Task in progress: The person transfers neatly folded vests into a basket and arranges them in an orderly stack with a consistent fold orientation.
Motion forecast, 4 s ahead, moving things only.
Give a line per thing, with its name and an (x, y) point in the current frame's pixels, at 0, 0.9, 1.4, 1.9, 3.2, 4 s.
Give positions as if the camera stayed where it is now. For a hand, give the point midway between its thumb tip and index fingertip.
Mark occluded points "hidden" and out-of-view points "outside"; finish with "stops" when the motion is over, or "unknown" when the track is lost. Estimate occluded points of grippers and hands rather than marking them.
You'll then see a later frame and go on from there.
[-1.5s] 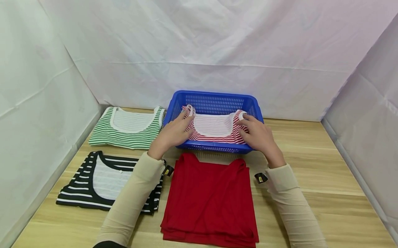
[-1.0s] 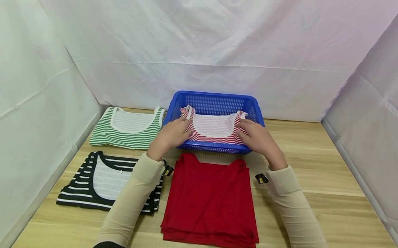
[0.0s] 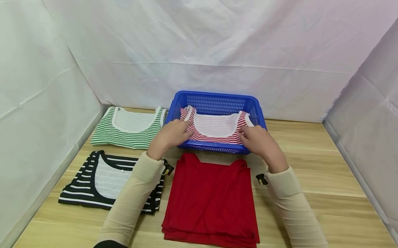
left hand: (194, 128) (195, 122) (188, 165) (176, 166) (189, 172) (188, 174)
right hand: (241, 136) (244, 136) (253, 176) (248, 171) (240, 180) (241, 174)

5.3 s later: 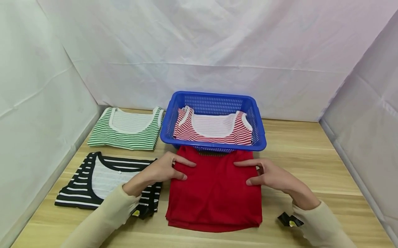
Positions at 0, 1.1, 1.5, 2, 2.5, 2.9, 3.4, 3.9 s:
solid red vest: (215, 190) (219, 166) (220, 158) (221, 139) (218, 125) (221, 119) (220, 118) hidden
left hand: (190, 173) (186, 155) (185, 145) (186, 124) (182, 106) (187, 106) (186, 106) unknown
right hand: (241, 175) (254, 156) (254, 148) (254, 127) (252, 114) (254, 106) (252, 107) unknown

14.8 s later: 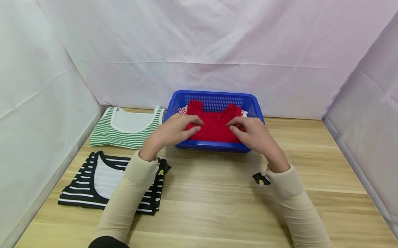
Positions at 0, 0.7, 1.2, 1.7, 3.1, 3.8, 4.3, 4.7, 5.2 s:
black and white striped vest: (112, 183) (112, 183) (112, 183) (112, 183) (112, 183) (115, 184) (115, 189) (115, 190) (125, 186)
left hand: (201, 128) (198, 131) (186, 135) (170, 136) (122, 152) (93, 162) (88, 166) (89, 171) (100, 173)
right hand: (228, 128) (214, 140) (203, 147) (195, 152) (169, 173) (156, 172) (152, 178) (154, 179) (157, 174)

